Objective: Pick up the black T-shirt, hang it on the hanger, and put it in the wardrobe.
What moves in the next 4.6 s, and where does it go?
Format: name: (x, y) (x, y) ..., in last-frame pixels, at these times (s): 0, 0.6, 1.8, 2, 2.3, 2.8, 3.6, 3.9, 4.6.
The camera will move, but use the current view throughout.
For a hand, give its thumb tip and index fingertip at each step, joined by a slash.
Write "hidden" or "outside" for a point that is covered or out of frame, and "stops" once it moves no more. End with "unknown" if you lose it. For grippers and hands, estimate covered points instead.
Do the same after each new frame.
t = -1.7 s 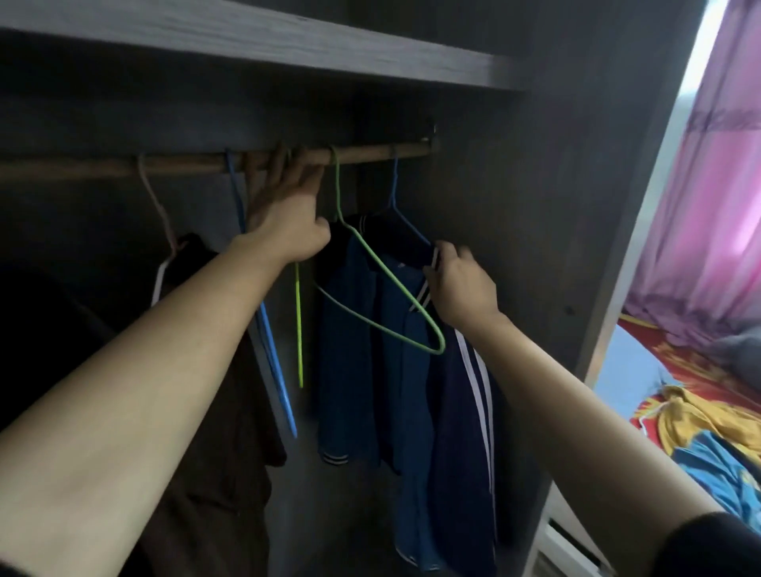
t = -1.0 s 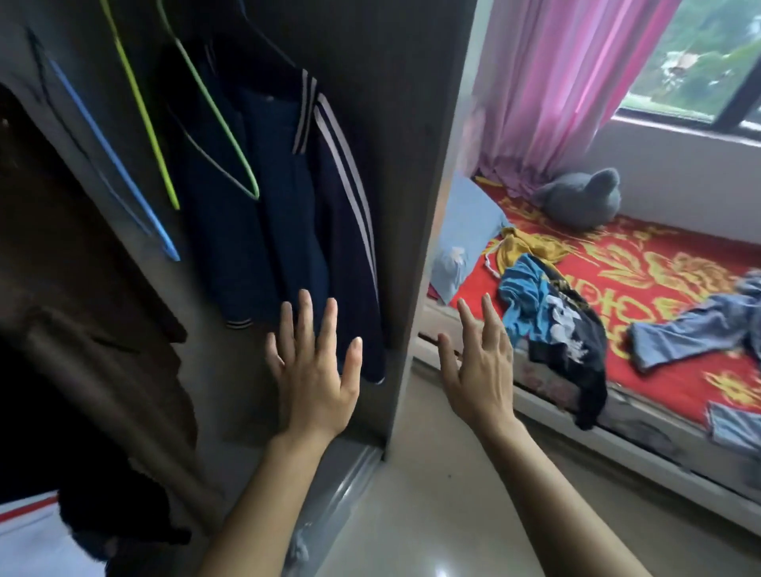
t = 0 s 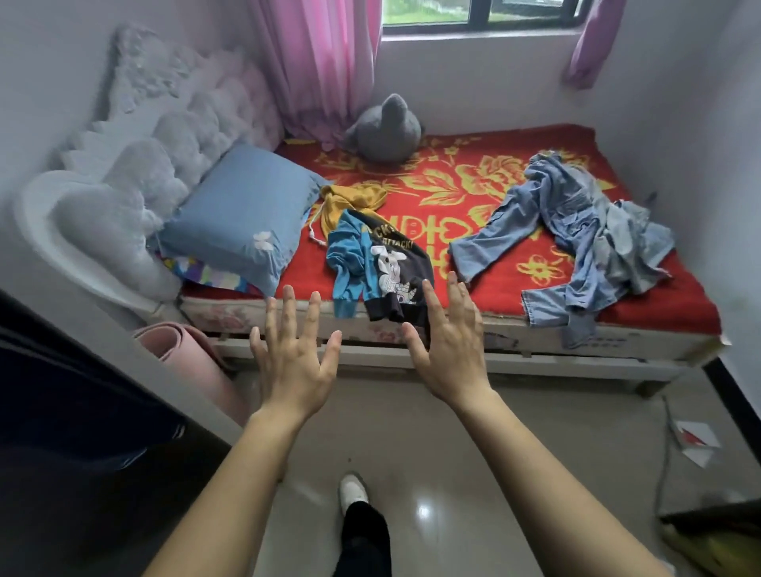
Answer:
black and teal printed shirt: (383, 268) (383, 268) (373, 256) (368, 259) (362, 268) (361, 271) (373, 215) (382, 204) (333, 237)
left hand: (334, 335)/(312, 294) (323, 220)/(307, 195) (350, 256)/(351, 253) (339, 262)/(339, 269) (330, 264)/(325, 269) (331, 255)/(332, 255) (352, 194)/(356, 197) (353, 182)/(360, 183) (261, 309)/(273, 346)
right hand: (407, 325)/(429, 282) (371, 226)/(386, 193) (385, 256)/(387, 251) (380, 250)/(382, 244) (360, 246)/(372, 258) (366, 258)/(371, 259) (370, 196)/(365, 196) (374, 189)/(364, 172) (256, 171)/(269, 184)

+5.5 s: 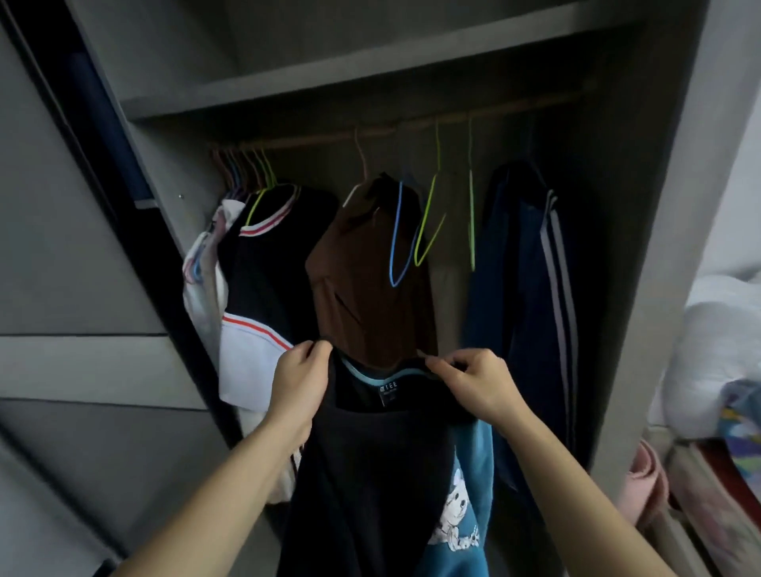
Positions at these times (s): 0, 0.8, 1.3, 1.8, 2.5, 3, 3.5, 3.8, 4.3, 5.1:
black and teal printed shirt: (386, 470) (373, 406) (379, 438) (356, 466) (360, 508) (408, 491) (392, 476) (381, 485) (400, 483) (428, 509)
lime green hanger: (429, 208) (437, 181) (461, 239) (411, 378) (353, 492) (391, 444) (416, 391) (377, 366) (339, 343) (409, 375)
left hand: (325, 342)/(331, 357) (354, 280)/(352, 296) (365, 308)/(357, 325) (339, 347)/(327, 360) (380, 396)/(373, 407) (383, 371)/(387, 373) (393, 340)/(394, 341) (353, 323)/(349, 326) (334, 319)/(334, 325) (389, 347)/(384, 346)
right hand: (426, 356)/(436, 378) (436, 215)/(433, 208) (450, 330)/(447, 344) (385, 437)/(391, 423) (380, 496)/(390, 528) (428, 435)/(439, 469) (377, 508)/(406, 461) (440, 510)/(467, 488) (474, 454)/(511, 408) (477, 417)/(497, 420)

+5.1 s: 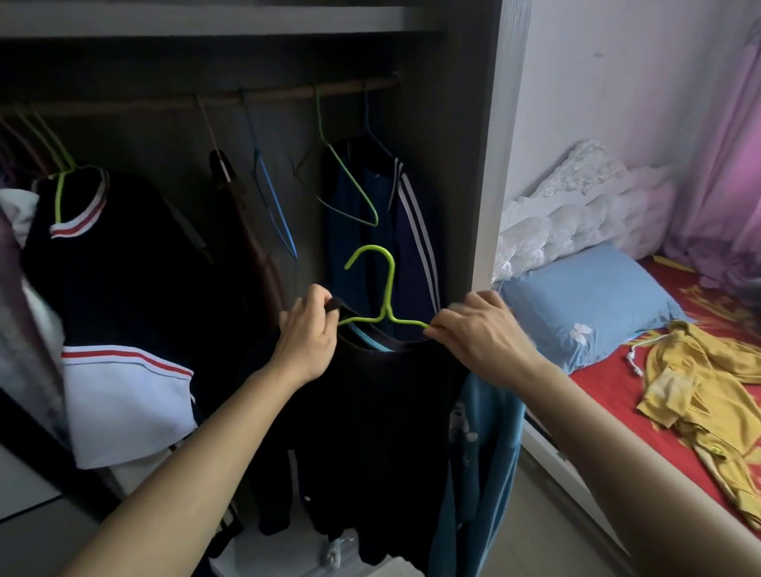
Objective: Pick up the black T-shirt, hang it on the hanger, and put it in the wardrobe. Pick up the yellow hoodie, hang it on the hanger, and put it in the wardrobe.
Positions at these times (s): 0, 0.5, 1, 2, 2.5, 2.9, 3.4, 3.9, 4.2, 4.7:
black and teal printed shirt: (380, 440) (395, 421) (446, 399) (335, 262) (332, 263) (328, 288) (328, 288) (328, 288) (328, 288) hidden
lime green hanger: (384, 309) (392, 273) (389, 260) (286, 109) (284, 135) (280, 141) hidden hidden hidden hidden
left hand: (331, 307)/(328, 307) (338, 298)/(318, 295) (345, 302)/(354, 297) (233, 140)/(212, 87) (236, 146)/(211, 93) (247, 201)/(221, 170) (287, 428)/(267, 395) (424, 447)/(409, 400) (583, 459)/(569, 403) (721, 421)/(702, 377)
right hand: (432, 326)/(440, 325) (440, 287)/(448, 295) (445, 268)/(449, 284) (303, 133)/(297, 145) (304, 172)/(296, 176) (325, 230)/(335, 195) (366, 423)/(386, 386) (490, 472)/(525, 434) (665, 492)/(720, 466) outside

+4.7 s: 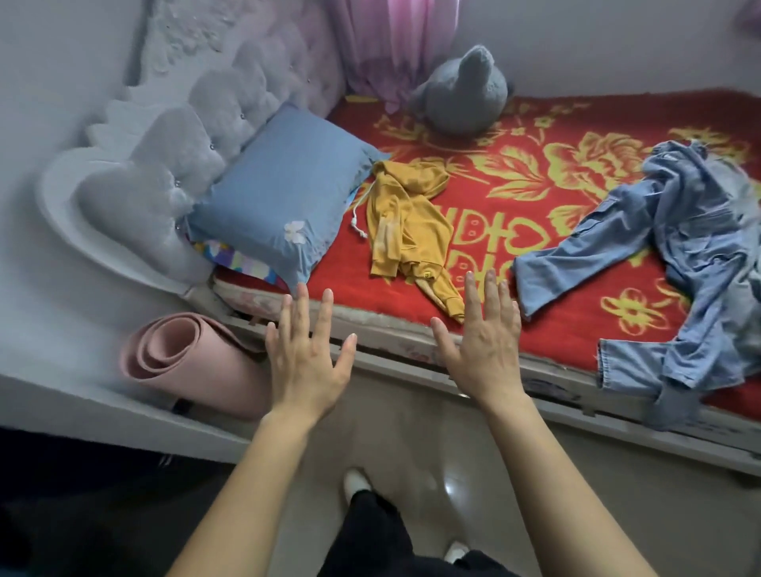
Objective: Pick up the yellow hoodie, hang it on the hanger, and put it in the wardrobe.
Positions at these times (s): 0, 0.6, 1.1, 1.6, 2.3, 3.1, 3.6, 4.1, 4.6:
yellow hoodie: (410, 226) (410, 226) (410, 226) (407, 242) (408, 259) (414, 267) (410, 253) (408, 186) (405, 176)
left hand: (350, 339)/(323, 294) (364, 208)/(351, 189) (391, 245)/(380, 234) (391, 235)/(390, 219) (391, 261)/(388, 248) (386, 246)/(380, 236) (396, 239)/(395, 238) (384, 171)/(375, 178) (372, 150)/(372, 147)
right hand: (436, 319)/(474, 273) (410, 212)/(440, 183) (409, 245)/(433, 229) (422, 242)/(421, 222) (424, 231)/(435, 231) (420, 263)/(433, 271) (410, 240)/(420, 254) (427, 108)/(421, 99) (403, 100)/(441, 128)

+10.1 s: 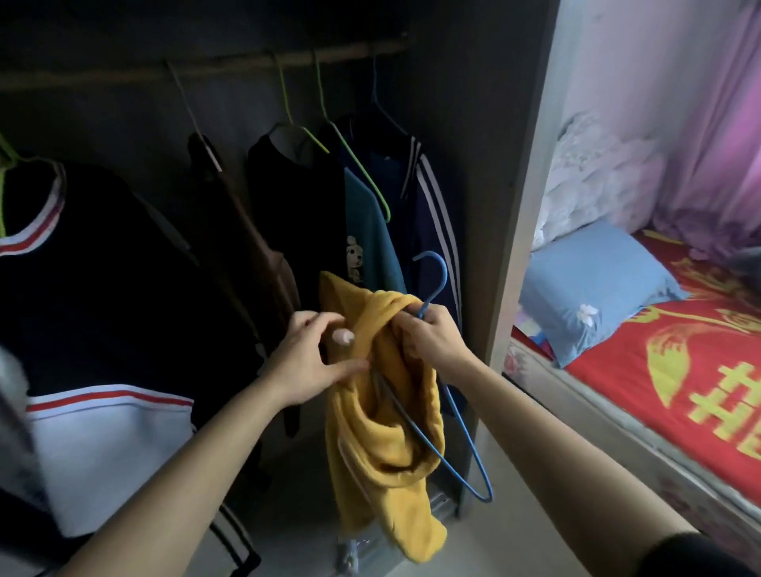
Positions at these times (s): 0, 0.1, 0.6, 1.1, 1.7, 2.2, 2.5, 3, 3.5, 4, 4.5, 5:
yellow hoodie: (380, 410) (389, 379) (368, 367) (351, 387) (333, 358) (349, 388) (391, 387) (399, 414) (431, 394) (417, 381) (400, 417) (393, 423)
light blue hanger: (442, 375) (457, 368) (447, 285) (409, 277) (399, 262) (329, 247) (376, 280) (413, 296) (406, 293) (412, 256) (404, 288) (362, 301)
left hand: (363, 358)/(346, 319) (352, 315)/(331, 271) (370, 269)/(368, 273) (402, 240)/(369, 265) (353, 219)/(333, 235) (335, 279)/(317, 281) (386, 303)/(364, 300) (377, 289)/(370, 290) (339, 277)/(334, 273) (362, 261)/(360, 270) (389, 308)/(373, 320) (411, 327)/(400, 352)
right hand: (395, 314)/(397, 331) (406, 307)/(412, 319) (479, 273)/(468, 311) (437, 286)/(428, 287) (363, 399)/(364, 387) (466, 333)/(462, 327) (439, 329)/(427, 302) (423, 327)/(413, 329) (429, 327)/(423, 334) (427, 275)/(423, 288) (465, 323)/(471, 336) (479, 311)/(465, 304)

